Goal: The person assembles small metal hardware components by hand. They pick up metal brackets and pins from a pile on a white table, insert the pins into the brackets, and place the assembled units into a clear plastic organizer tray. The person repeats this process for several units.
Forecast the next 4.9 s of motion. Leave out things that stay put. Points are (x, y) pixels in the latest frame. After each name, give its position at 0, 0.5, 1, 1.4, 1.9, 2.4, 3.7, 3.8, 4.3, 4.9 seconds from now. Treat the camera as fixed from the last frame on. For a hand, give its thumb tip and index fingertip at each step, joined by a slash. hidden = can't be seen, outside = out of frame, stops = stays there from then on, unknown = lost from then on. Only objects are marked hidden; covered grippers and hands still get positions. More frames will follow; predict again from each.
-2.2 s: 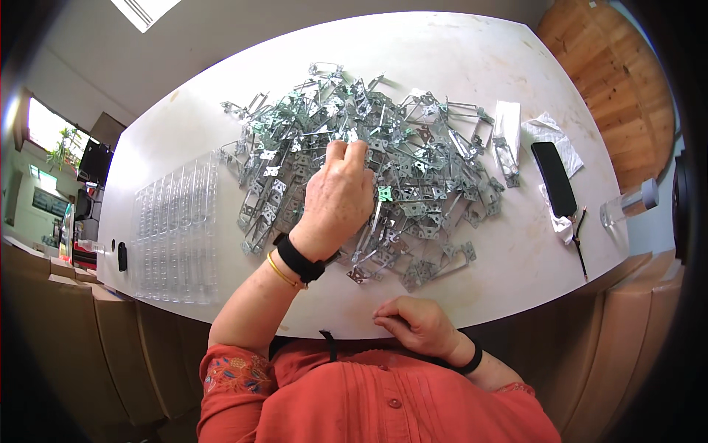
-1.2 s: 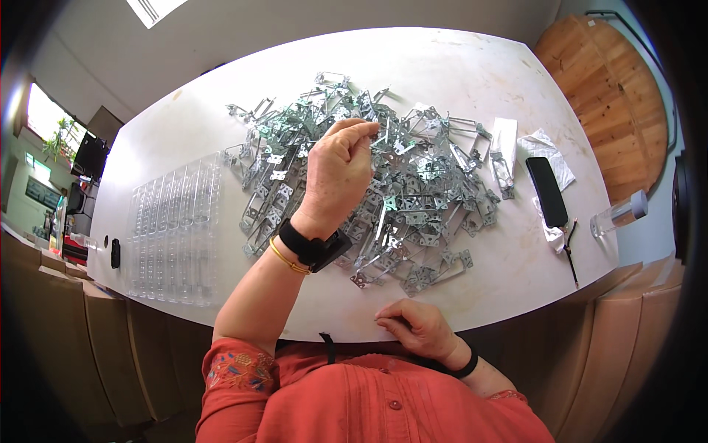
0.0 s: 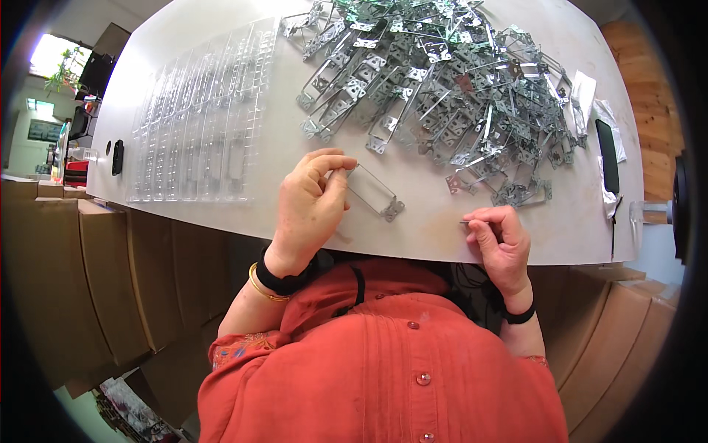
metal frame bracket: (372, 189) (372, 184) (376, 206) (365, 191) (377, 214) (372, 205) (370, 204) (368, 198) stops
thin metal pin: (466, 223) (438, 219) (420, 211) (416, 208) (423, 200) (419, 208) (413, 202) (416, 203) (414, 205) (410, 206)
left hand: (341, 170)/(351, 160) (386, 215)/(383, 205) (359, 211)/(367, 209) (338, 204)/(341, 184) (347, 206)/(354, 201) (340, 198)/(348, 193) (343, 198)/(347, 182) (341, 197)/(341, 174) (342, 199)/(347, 174) (344, 199)/(350, 175)
right hand: (473, 224)/(477, 220) (443, 223)/(448, 217) (429, 219)/(422, 208) (419, 216)/(420, 204) (428, 205)/(431, 198) (423, 211)/(426, 205) (420, 209)/(422, 201) (423, 209)/(425, 201) (417, 209)/(420, 202) (413, 208)/(418, 204)

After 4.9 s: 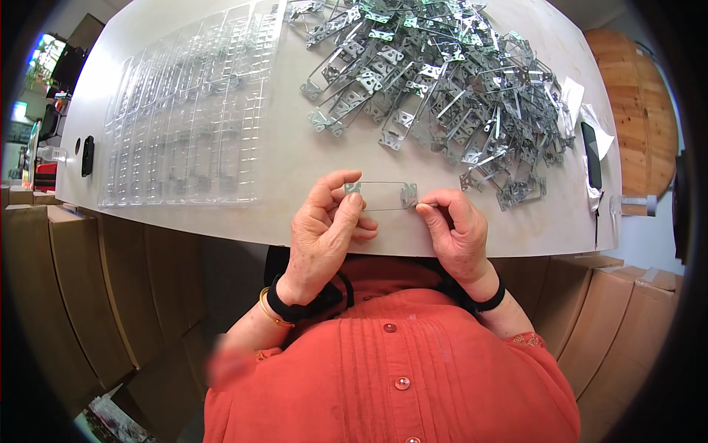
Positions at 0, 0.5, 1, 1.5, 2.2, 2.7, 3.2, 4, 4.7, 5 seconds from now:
left hand: (355, 199)/(358, 173) (356, 198)/(359, 174) (355, 197)/(358, 175) (354, 198)/(358, 176) (353, 197)/(352, 179) (352, 198)/(351, 188) (354, 199)/(355, 186) (369, 196)/(350, 159) (372, 228)/(365, 180) (367, 233)/(373, 189)
right hand: (423, 206)/(429, 202) (424, 205)/(428, 200) (422, 207)/(426, 201) (423, 207)/(428, 201) (422, 208)/(426, 202) (420, 207)/(425, 201) (425, 211)/(431, 208) (429, 208)/(433, 203) (431, 205)/(433, 200) (437, 204)/(439, 196)

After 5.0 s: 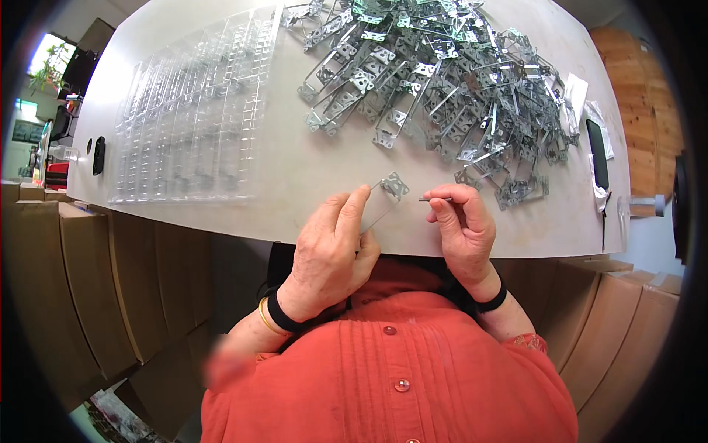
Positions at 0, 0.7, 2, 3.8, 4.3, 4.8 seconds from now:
metal frame bracket: (377, 206) (382, 213) (383, 216) hidden (387, 220) (391, 225)
left hand: (362, 231)/(366, 187) (367, 238)/(375, 196) (369, 238)/(376, 199) unknown

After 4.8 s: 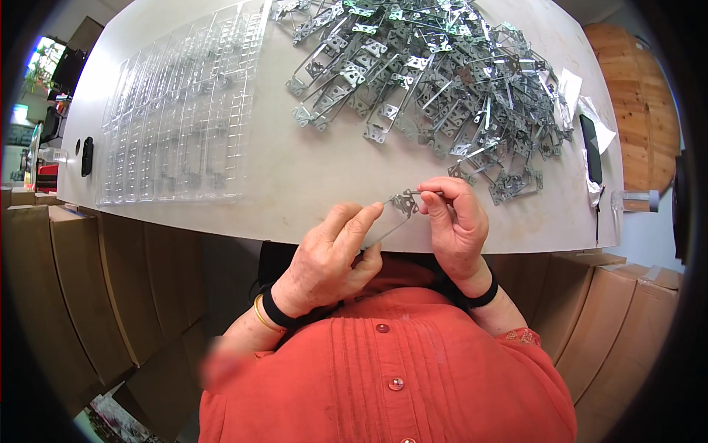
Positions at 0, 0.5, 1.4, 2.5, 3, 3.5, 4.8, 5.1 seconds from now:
metal frame bracket: (384, 221) (387, 224) (392, 221) (396, 215) (396, 212) (395, 211) (388, 201) (390, 189)
left hand: (365, 242)/(380, 206) (368, 244)/(382, 207) (379, 240)/(389, 204) (382, 237)/(391, 200) (385, 234)/(390, 198) (381, 231)/(385, 197) (393, 215)/(408, 199) (382, 223)/(399, 217)
right hand: (423, 196)/(428, 188) (419, 196)/(422, 187) (425, 194)/(426, 189) (433, 189)/(433, 186) (431, 189)/(434, 186) (432, 194)/(433, 191) (430, 199)/(435, 193) (438, 194)/(441, 187)

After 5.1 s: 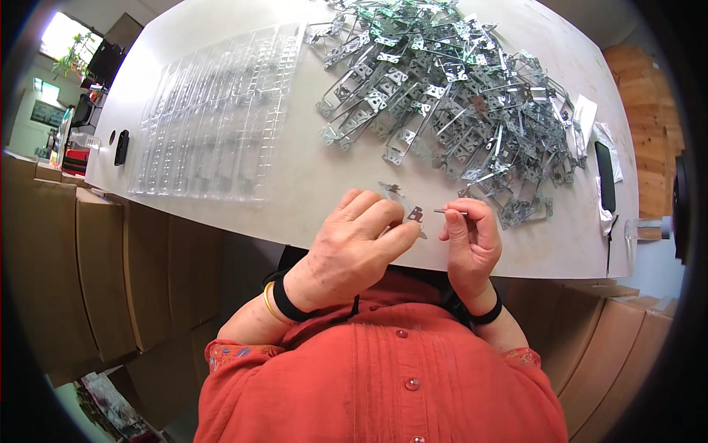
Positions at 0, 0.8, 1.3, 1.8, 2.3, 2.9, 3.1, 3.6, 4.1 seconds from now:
metal frame bracket: (403, 206) (370, 206) (302, 198) (123, 168) (143, 158) (148, 154) stops
thin metal pin: (441, 212) (440, 207) (445, 200) (452, 194) (461, 199) stops
left hand: (393, 237)/(408, 232) (349, 226)/(353, 213) (294, 202)/(292, 194) (126, 189)/(127, 187) (140, 173)/(138, 169) (148, 170)/(146, 167) (148, 171)/(147, 169) (150, 173)/(151, 170) (151, 170)/(152, 167)
right hand: (448, 215)/(451, 209) (448, 209)/(451, 202) (457, 196)/(455, 194) (463, 184)/(461, 187) (470, 189)/(467, 194) stops

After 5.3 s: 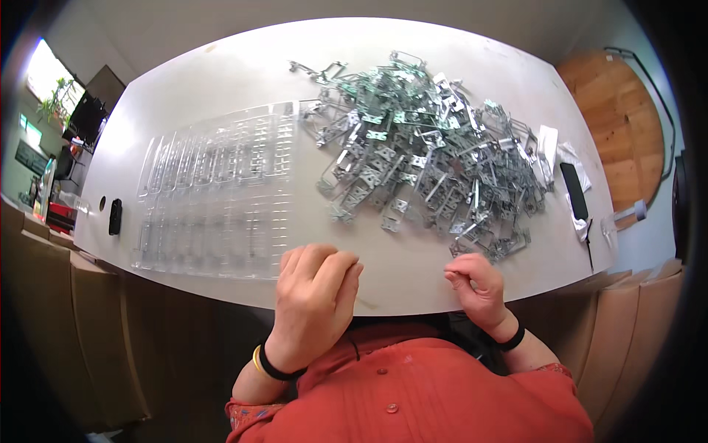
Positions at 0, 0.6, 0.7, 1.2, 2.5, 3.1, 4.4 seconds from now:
thin metal pin: (447, 270) (454, 285) (454, 285) (454, 283) (457, 273) (461, 261) (472, 256)
metal frame bracket: hidden (404, 190) (401, 192) (422, 245) (409, 253) (407, 255) (422, 257)
left hand: (352, 268)/(352, 261) (395, 186)/(401, 175) (390, 186)/(396, 177) (401, 232)/(405, 222) (400, 271)/(396, 243) (396, 278)/(397, 252) (421, 278)/(414, 270)
right hand: (447, 276)/(450, 269) (454, 290)/(459, 281) (453, 290)/(458, 282) (459, 283)/(459, 281) (462, 274)/(463, 268) (464, 262)/(463, 256) (477, 249)/(477, 251)

